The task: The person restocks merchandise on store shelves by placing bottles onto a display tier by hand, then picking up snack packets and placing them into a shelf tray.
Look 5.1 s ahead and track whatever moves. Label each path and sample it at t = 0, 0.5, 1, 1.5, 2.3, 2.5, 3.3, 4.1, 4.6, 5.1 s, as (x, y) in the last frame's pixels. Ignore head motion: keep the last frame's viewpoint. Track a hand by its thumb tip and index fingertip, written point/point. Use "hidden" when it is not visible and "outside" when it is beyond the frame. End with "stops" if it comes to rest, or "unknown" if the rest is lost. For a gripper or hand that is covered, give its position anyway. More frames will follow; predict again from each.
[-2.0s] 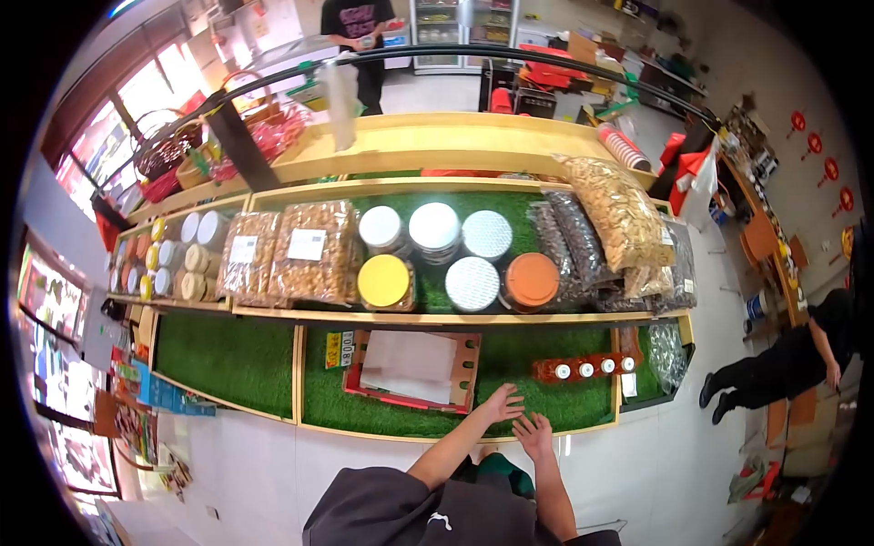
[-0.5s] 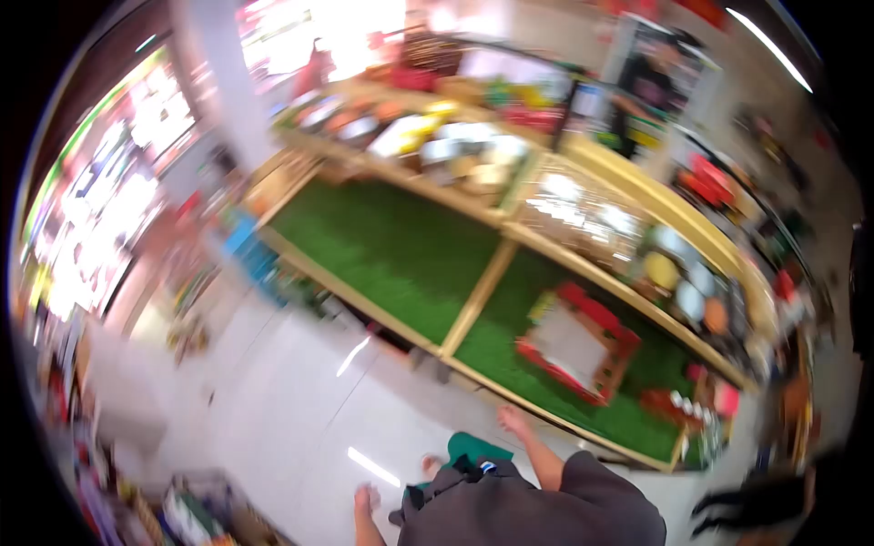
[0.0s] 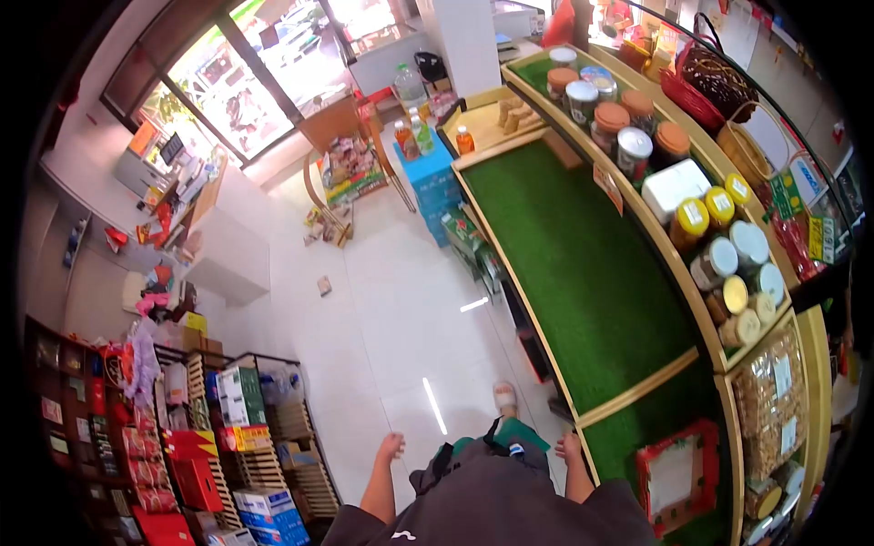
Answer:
orange tea bottle with white cap: (407, 143) (407, 143) (407, 143) (407, 143) (392, 148) (386, 166) (412, 296) (501, 400) (544, 507) outside
left hand: (402, 435)/(402, 436) (396, 412)/(399, 417) (371, 222)/(373, 226) (402, 148)/(393, 141) (390, 145)/(390, 134) (374, 158)/(384, 144) (415, 291)/(410, 301) (523, 403)/(519, 408) (565, 523)/(558, 524) outside
right hand: (565, 432)/(562, 435) (530, 334)/(531, 340) (477, 260)/(480, 266) (470, 213)/(473, 221) (401, 153)/(394, 165) (394, 152)/(384, 160) (412, 297)/(417, 296) (519, 412)/(524, 403) (561, 535)/(564, 524) outside

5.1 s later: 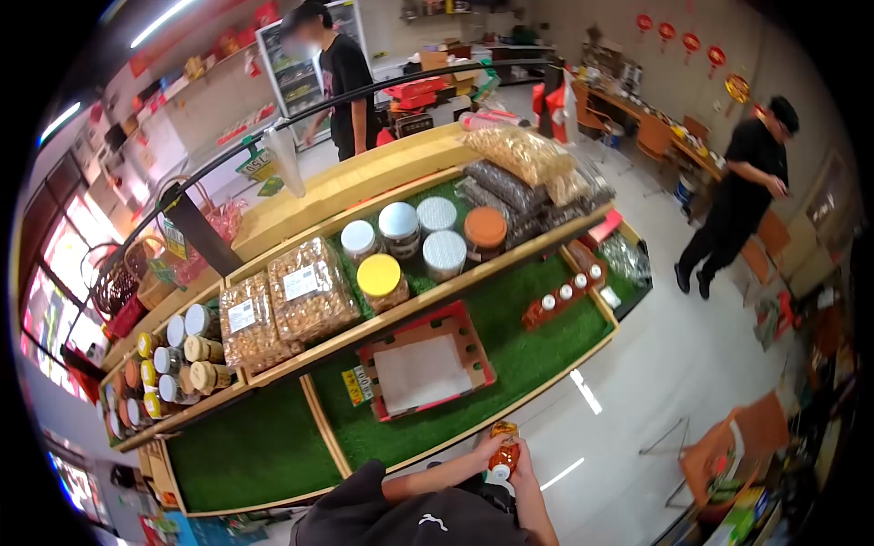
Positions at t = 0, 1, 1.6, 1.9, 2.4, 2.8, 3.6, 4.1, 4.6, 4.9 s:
orange tea bottle with white cap: (503, 453) (512, 318) (552, 267) (579, 259) (573, 265) (570, 266) (579, 259) (573, 264) stops
left hand: (509, 435)/(509, 431) (515, 299)/(504, 295) (555, 249)/(549, 254) (591, 248)/(584, 254) (583, 250)/(575, 260) (575, 250)/(573, 261) (586, 247)/(583, 256) (561, 259)/(552, 262) (476, 398)/(468, 395) (467, 515)/(466, 516)
right hand: (516, 440)/(504, 437) (554, 311)/(542, 324) (599, 305)/(590, 313) (605, 282)/(593, 295) (604, 270)/(593, 281) (605, 272)/(589, 286) (605, 271)/(590, 284) (605, 289)/(592, 304) (562, 349)/(558, 351) (520, 391)/(520, 392)

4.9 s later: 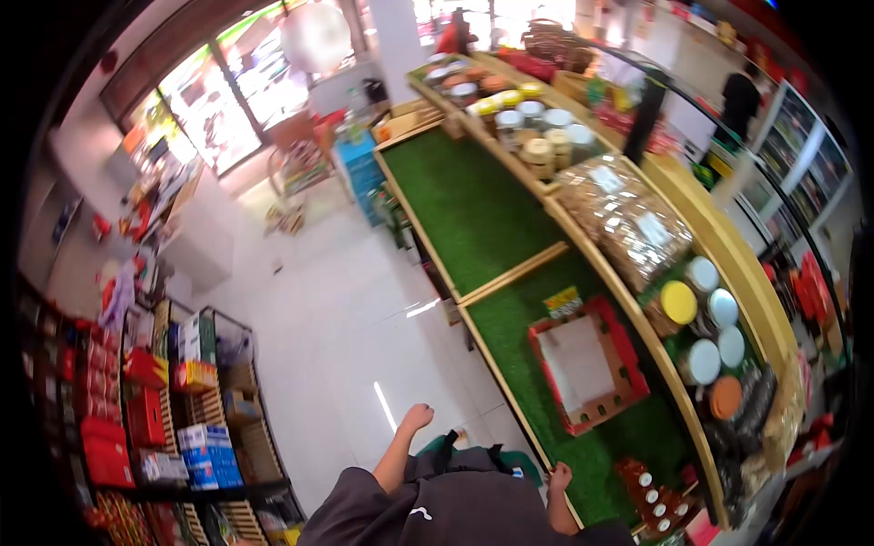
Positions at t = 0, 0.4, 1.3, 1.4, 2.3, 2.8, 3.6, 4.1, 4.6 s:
orange tea bottle with white cap: hidden (384, 133) (384, 133) (384, 133) (384, 131) (353, 125) (329, 192) (338, 280) (389, 361)
left hand: (437, 413)/(434, 412) (372, 345)/(375, 346) (319, 285)/(322, 291) (313, 255)/(315, 261) (321, 171)/(323, 177) (342, 130)/(350, 140) (335, 185)/(335, 192) (336, 275)/(333, 282) (396, 363)/(392, 368)
right hand: (561, 463)/(559, 462) (489, 363)/(488, 366) (419, 239)/(422, 246) (400, 224)/(404, 231) (376, 125)/(387, 121) (344, 118)/(356, 114) (314, 177)/(327, 180) (331, 279)/(336, 295) (387, 367)/(393, 374)

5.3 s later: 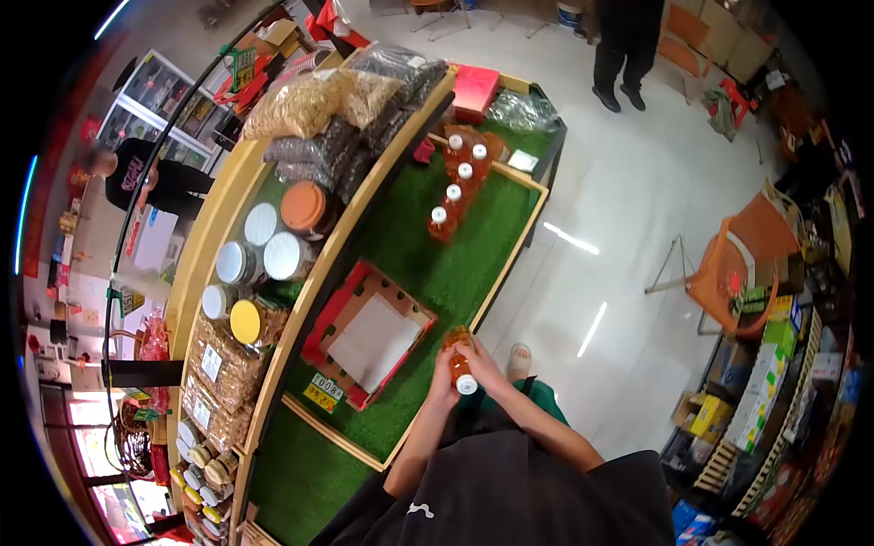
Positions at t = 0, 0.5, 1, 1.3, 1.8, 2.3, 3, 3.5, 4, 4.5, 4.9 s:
orange tea bottle with white cap: (460, 363) (408, 242) (415, 185) hidden hidden hidden hidden hidden (443, 171) (443, 171) hidden
left hand: (452, 349)/(458, 344) (394, 245)/(402, 241) (394, 177)/(393, 178) unknown
right hand: (462, 345)/(462, 336) (416, 231)/(416, 232) (450, 174)/(445, 183) (486, 148)/(489, 150) (483, 139)/(491, 154) (481, 141)/(489, 153) (482, 135)/(487, 157) (483, 136)/(483, 157) (496, 149)/(497, 172) (447, 334)/(449, 333) (421, 406)/(419, 401)

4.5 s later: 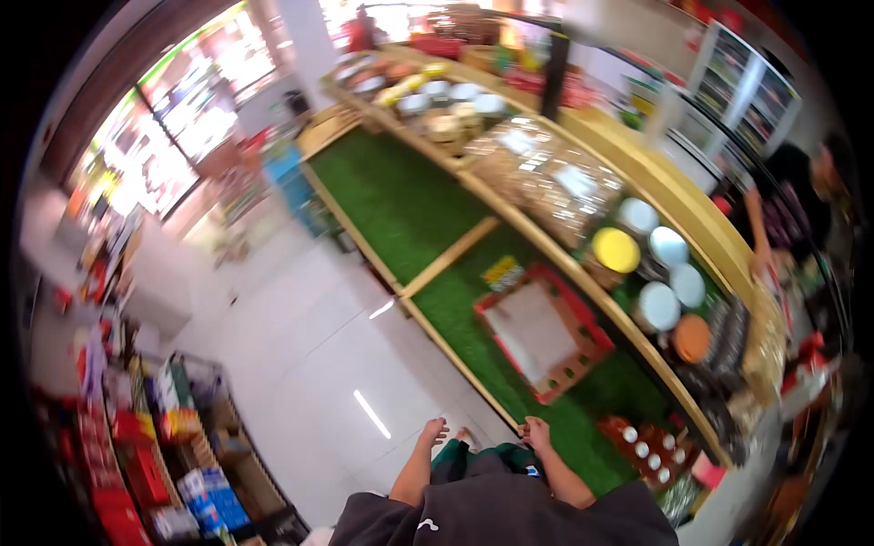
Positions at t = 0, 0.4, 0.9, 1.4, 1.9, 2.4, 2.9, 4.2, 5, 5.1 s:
orange tea bottle with white cap: hidden (274, 137) (274, 137) (274, 137) (274, 137) (274, 137) (272, 130) (247, 242) (331, 308) (345, 322)
left hand: (445, 421)/(446, 424) (354, 384)/(359, 385) (307, 359)/(312, 364) (259, 278)/(264, 283) (258, 204)/(261, 208) (264, 135)/(263, 137) (273, 128)/(274, 126) (238, 230)/(247, 240) (346, 312)/(343, 318) (361, 327)/(358, 333)
right hand: (530, 417)/(527, 416) (465, 367)/(469, 363) (418, 307)/(422, 311) (340, 245)/(344, 251) (324, 219)/(329, 228) (308, 179)/(312, 186) (273, 194)/(275, 201) (252, 254)/(256, 251) (334, 308)/(338, 304) (348, 320)/(352, 317)

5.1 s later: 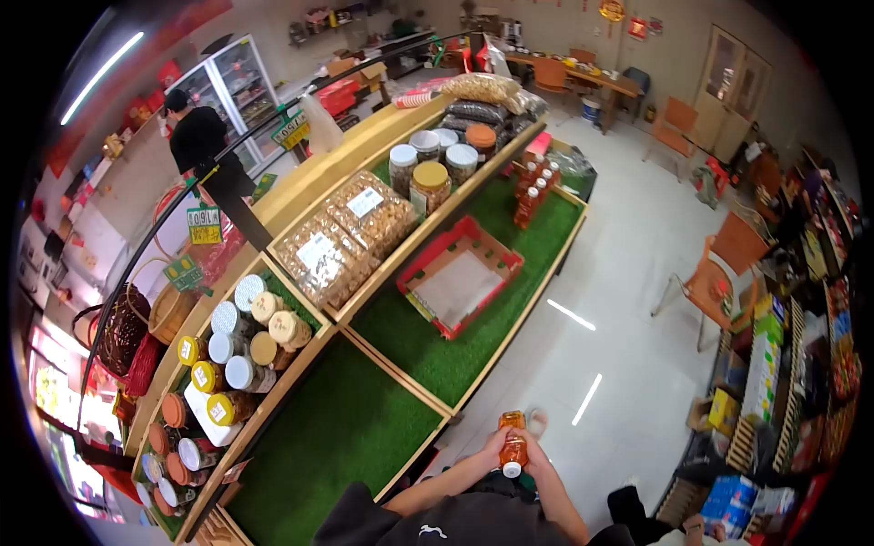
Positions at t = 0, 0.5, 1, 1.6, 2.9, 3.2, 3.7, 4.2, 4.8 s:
orange tea bottle with white cap: (512, 444) (576, 325) (585, 250) (512, 203) (520, 186) stops
left hand: (510, 427)/(516, 430) (570, 309)/(577, 316) (580, 242)/(583, 249) (504, 197)/(502, 202) (512, 176)/(511, 185) (517, 177)/(516, 187) (507, 185)/(499, 195) (517, 283)/(522, 288) (550, 397)/(547, 400)
right hand: (516, 429)/(509, 431) (579, 308)/(571, 315) (586, 233)/(580, 241) (545, 194)/(540, 212) (547, 188)/(542, 201) (547, 187)/(543, 201) (551, 186)/(544, 198) (555, 208)/(549, 214) (506, 327)/(506, 331)

